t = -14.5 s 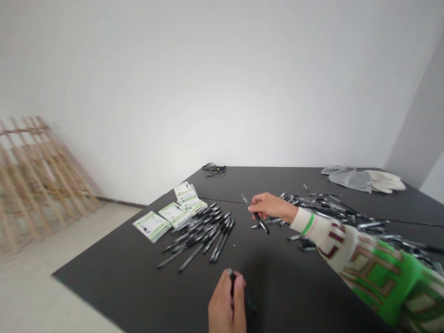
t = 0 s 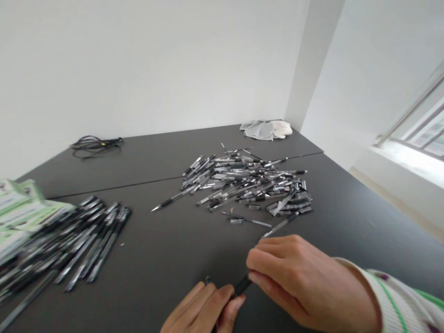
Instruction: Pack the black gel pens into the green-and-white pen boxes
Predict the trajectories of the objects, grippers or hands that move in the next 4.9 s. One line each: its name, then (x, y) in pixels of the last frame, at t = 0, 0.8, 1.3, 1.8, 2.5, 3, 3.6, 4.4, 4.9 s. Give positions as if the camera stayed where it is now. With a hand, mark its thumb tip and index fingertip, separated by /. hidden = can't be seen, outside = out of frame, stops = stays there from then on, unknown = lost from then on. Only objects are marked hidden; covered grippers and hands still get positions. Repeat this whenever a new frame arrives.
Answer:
black gel pen: (232, 291) (192, 284) (172, 280) (189, 282) (201, 290) (73, 275) (83, 262) (97, 245) (97, 245)
black gel pen barrel without tip: hidden hidden (149, 310) (166, 319) (177, 326) outside outside (101, 306) (145, 276)
right hand: (252, 276)/(261, 288) (240, 233)/(237, 226) (239, 227)/(235, 230) (236, 261)/(231, 259) (223, 284)/(225, 286) (121, 240)/(119, 238) (124, 246)/(109, 255) (210, 203)/(201, 196) (186, 201)/(177, 195)

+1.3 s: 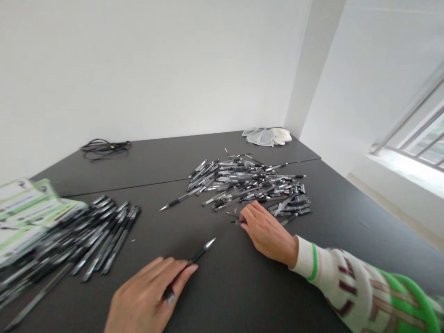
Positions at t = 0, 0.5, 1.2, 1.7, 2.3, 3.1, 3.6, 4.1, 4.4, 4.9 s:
black gel pen: (190, 263) (202, 267) (215, 273) (102, 259) (104, 252) (116, 237) stops
black gel pen barrel without tip: (169, 290) (182, 301) (191, 307) outside outside (125, 287) (162, 263) (123, 271) (137, 266) (158, 253)
black gel pen: (180, 199) (180, 199) (180, 199) (180, 199) (180, 199) (180, 199) (180, 200) (176, 206) (173, 263) (190, 271)
left hand: (195, 273)/(191, 269) (203, 279)/(202, 274) (217, 285)/(218, 284) outside (51, 332)/(75, 314) unknown
right hand: (244, 225)/(241, 227) (243, 252)/(238, 250) (231, 272)/(233, 273) (140, 231)/(138, 230) (138, 240)/(124, 248) (217, 203)/(208, 197) (194, 200)/(186, 195) (172, 207)/(169, 211) (160, 271)/(170, 270) (172, 284)/(158, 287)

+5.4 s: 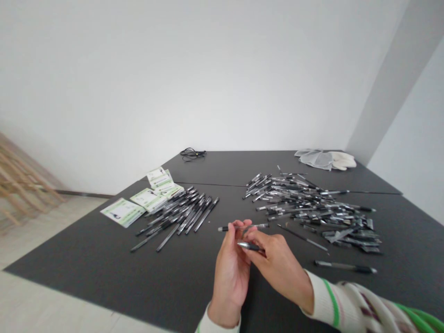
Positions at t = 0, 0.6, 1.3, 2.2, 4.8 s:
black gel pen barrel without tip: (243, 228) (236, 244) (234, 264) (232, 272) (241, 244)
black gel pen: (259, 249) (281, 243) (289, 255) (268, 270) hidden
green-and-white pen box: (123, 212) (123, 212) (123, 212) (123, 212) (120, 240)
left hand: (234, 225)/(241, 224) (249, 245)/(251, 242) (247, 266)/(248, 267) (246, 267)/(251, 276) (143, 252)/(111, 240)
right hand: (247, 251)/(242, 249) (255, 249)/(254, 252) (289, 256)/(277, 256) (269, 274)/(267, 281) (259, 218)/(253, 213)

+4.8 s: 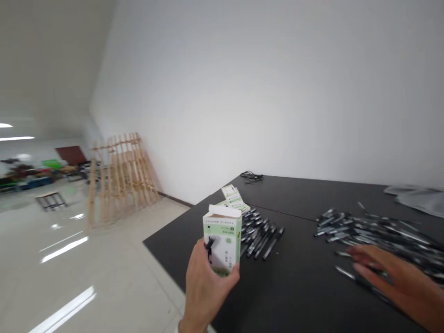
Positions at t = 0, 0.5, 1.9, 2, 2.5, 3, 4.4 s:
green-and-white pen box: (223, 240) (313, 269) (312, 275) (312, 275) (314, 276) (324, 282) (238, 263)
left hand: (233, 258)/(214, 239) (301, 289)/(282, 254) (306, 282)/(300, 270) (306, 283)/(300, 267) (309, 289)/(303, 270) (321, 299)/(314, 272) (247, 272)/(236, 251)
right hand: (357, 264)/(345, 254) (321, 280)/(305, 248) (364, 251)/(361, 257) (368, 246)/(366, 253) (358, 242)/(361, 250) (338, 262)/(344, 273) (273, 235)/(276, 237)

